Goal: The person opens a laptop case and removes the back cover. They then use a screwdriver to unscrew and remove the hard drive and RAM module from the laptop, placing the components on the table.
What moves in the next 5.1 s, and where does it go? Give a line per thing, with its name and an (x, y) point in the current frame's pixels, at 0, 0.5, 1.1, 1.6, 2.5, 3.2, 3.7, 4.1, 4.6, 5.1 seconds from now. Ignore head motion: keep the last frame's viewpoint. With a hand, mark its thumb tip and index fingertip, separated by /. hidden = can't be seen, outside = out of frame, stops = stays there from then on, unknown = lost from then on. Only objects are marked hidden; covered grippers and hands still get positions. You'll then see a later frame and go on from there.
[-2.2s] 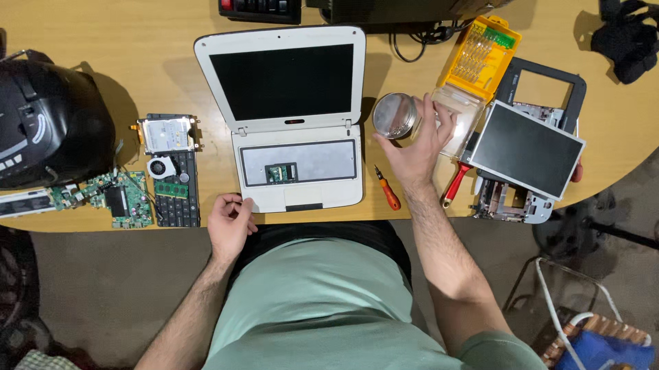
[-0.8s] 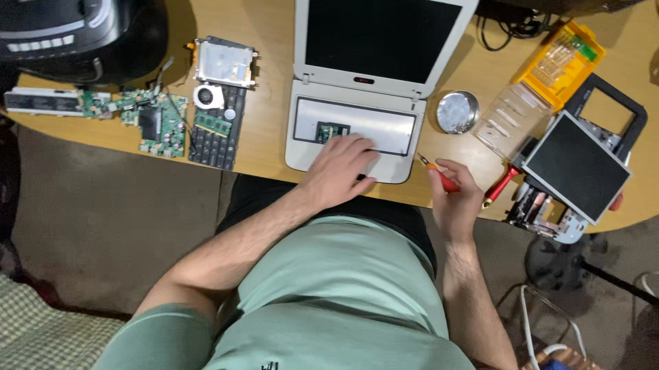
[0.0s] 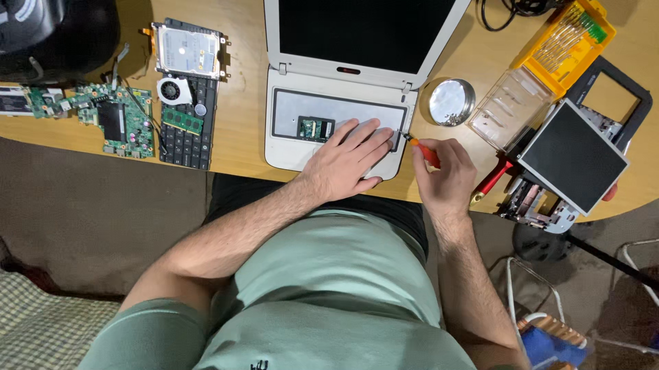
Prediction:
orange-red screwdriver: (424, 151) (422, 140) (404, 130) (407, 130) (411, 131) (429, 151) (437, 160) (427, 149) (430, 152) (431, 174)
left hand: (382, 182)/(392, 146) (384, 182)/(394, 145) (382, 182)/(392, 146) (383, 182)/(393, 145) (396, 151)/(393, 142) (405, 130)/(400, 132) (395, 143)/(396, 131) (397, 144)/(396, 134) (399, 137)/(402, 131) (446, 122)/(442, 120)
right hand: (418, 150)/(421, 149) (414, 141)/(419, 140) (395, 134)/(394, 116) (405, 138)/(420, 120) (410, 138)/(414, 128) (419, 154)/(427, 146) (422, 155)/(430, 154) (414, 147)/(419, 146) (417, 150)/(423, 149) (427, 173)/(432, 174)

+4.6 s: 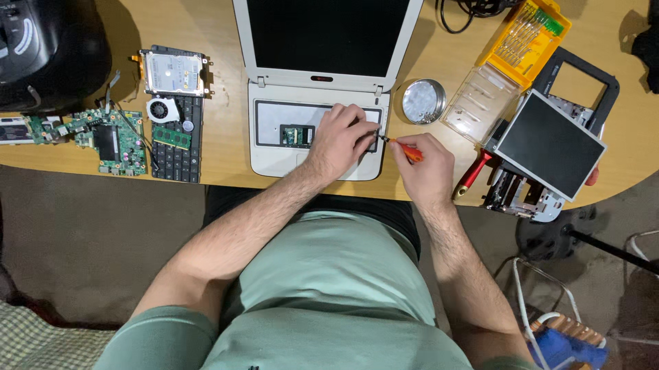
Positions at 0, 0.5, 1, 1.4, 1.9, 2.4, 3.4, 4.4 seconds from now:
orange-red screwdriver: (406, 149) (412, 171) (412, 159) (405, 147) (408, 160) stops
gray metal cover plate with cutout: (316, 124) (316, 124) (316, 124) (316, 124) (319, 127) (320, 128) (325, 162) (332, 180)
left hand: (375, 137)/(377, 132) (417, 120)/(413, 118) (360, 163)/(346, 167) (272, 157)/(255, 131) (266, 155)/(256, 139) (294, 164)/(296, 154) (287, 190)/(245, 154) (279, 190)/(267, 168)
right hand: (393, 149)/(398, 147) (407, 170)/(412, 172) (405, 158)/(411, 159) (387, 168)/(390, 156) (355, 189)/(377, 157) (382, 168)/(383, 151) (383, 191)/(386, 185) (373, 212)/(385, 208)

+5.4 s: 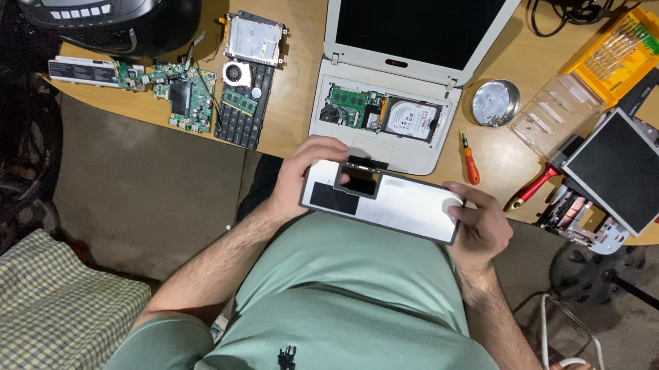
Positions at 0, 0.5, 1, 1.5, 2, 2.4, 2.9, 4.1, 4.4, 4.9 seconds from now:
gray metal cover plate with cutout: (382, 201) (387, 153) (392, 158) (380, 171) (384, 159) (378, 158) (391, 169) outside outside outside
left hand: (354, 179)/(346, 159) (320, 152)/(327, 153) (322, 156)/(324, 165) (327, 170)/(326, 167) (320, 159)/(320, 160) (313, 139)/(321, 159) (330, 181)/(330, 168) outside (299, 42)/(298, 34) (323, 61)/(325, 46)
right hand: (449, 206)/(451, 218) (448, 187)/(445, 167) (457, 184)/(455, 187) (443, 186)/(447, 185) (440, 188)/(444, 180) (440, 188)/(430, 192) (446, 192)/(454, 180) (438, 164)/(423, 164) (442, 168)/(435, 168) (429, 179)/(439, 164)

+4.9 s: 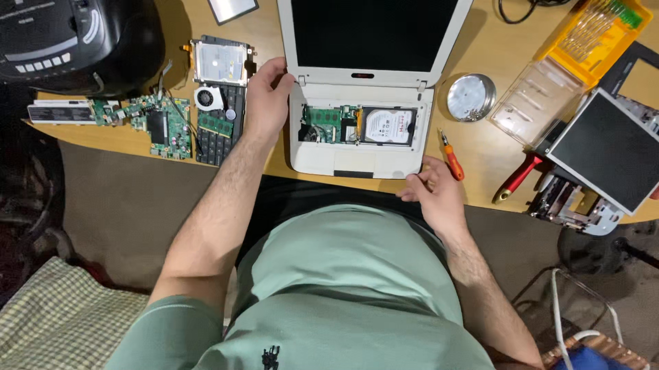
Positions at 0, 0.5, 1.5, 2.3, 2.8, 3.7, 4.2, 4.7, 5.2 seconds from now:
white laptop: (362, 77) (359, 92) (365, 95) (377, 90) (378, 89) (366, 96) (366, 98) (347, 98) (337, 100)
orange-red screwdriver: (452, 157) (452, 157) (452, 157) (452, 157) (452, 159) (422, 157) (422, 156) (455, 133) (434, 157)
left hand: (293, 77)/(293, 62) (287, 135)/(285, 120) (283, 129)/(282, 111) (284, 80)/(297, 53) (305, 113)/(294, 83) (313, 149)/(285, 115) (317, 152)/(287, 115) (300, 164)/(271, 136) (270, 121)/(272, 109)
right hand: (413, 181)/(423, 164) (402, 167)/(423, 171) (404, 159)/(416, 158) (372, 173)/(378, 195) (447, 163)/(460, 159) (431, 149)/(415, 157) (419, 154)/(419, 155) (459, 130)/(458, 132) (436, 153)/(431, 153)

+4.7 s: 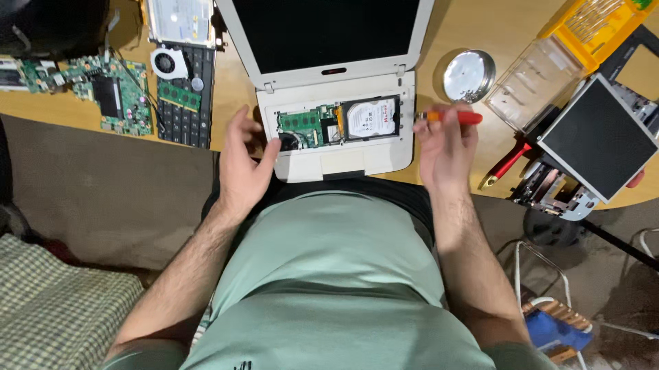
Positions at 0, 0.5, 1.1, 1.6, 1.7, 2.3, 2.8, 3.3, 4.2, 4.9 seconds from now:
white laptop: (334, 72) (324, 74) (283, 73) (299, 98) (300, 98) (296, 104) (296, 100) (298, 103) (296, 105) (307, 87)
orange-red screwdriver: (449, 117) (427, 142) (423, 74) (403, 85) (398, 92) (385, 95) (381, 92) (383, 95) (424, 147) (428, 143)
left hand: (279, 147)/(246, 113) (244, 97)/(246, 82) (238, 137)/(230, 136) (289, 173)/(281, 152) (287, 173)/(279, 156) (288, 184)/(287, 169) (294, 175)/(292, 166) (298, 178)/(294, 166) (290, 176)/(285, 157) (236, 152)/(237, 154)
right hand: (453, 115)/(452, 117) (426, 137)/(422, 137) (420, 72)/(418, 73) (383, 86)/(397, 81) (380, 92)/(396, 90) (372, 91)/(386, 94) (373, 90)/(383, 94) (374, 92)/(386, 97) (397, 148)/(403, 147) (411, 140)/(412, 159)

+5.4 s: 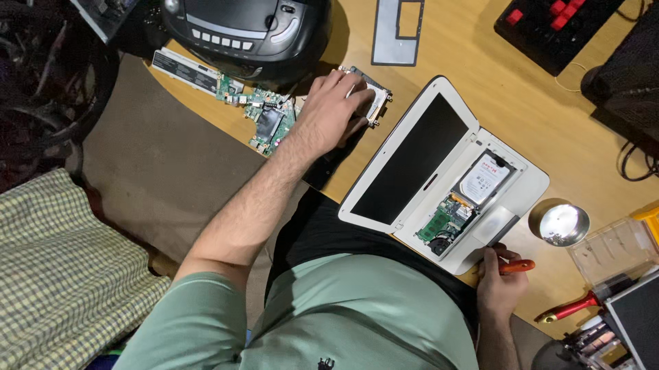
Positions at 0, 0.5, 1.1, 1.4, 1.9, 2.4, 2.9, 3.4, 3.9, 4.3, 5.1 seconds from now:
orange-red screwdriver: (514, 266) (510, 266) (511, 263) (512, 263) (511, 262) (507, 265) (509, 266) (503, 290) (517, 326) (503, 318) (485, 317)
spare hard drive in caddy: (366, 96) (366, 96) (366, 96) (366, 96) (357, 96) (361, 97) (355, 79) (450, 271) (471, 297) (458, 291) (442, 294)
small wireless card: hidden (360, 108) (305, 160) (307, 155) hidden hidden hidden (319, 161) stops
left hand: (360, 126)/(371, 94) (357, 114)/(359, 103) (307, 161)/(306, 155) (311, 162)/(305, 154) (381, 128)/(334, 72) (375, 130)/(338, 74) (375, 113)/(327, 47) (424, 300)/(467, 243) (451, 325)/(453, 243) (448, 291)/(460, 264) (452, 295)/(456, 283)
right hand: (492, 254)/(490, 271) (488, 255)/(481, 273) (490, 253)/(486, 270) (490, 252)/(487, 265) (490, 252)/(485, 267) (488, 256)/(485, 263) (489, 255)/(486, 264) (479, 288)/(462, 263) (484, 306)/(480, 302) (463, 295)/(470, 289) (448, 302)/(453, 300)

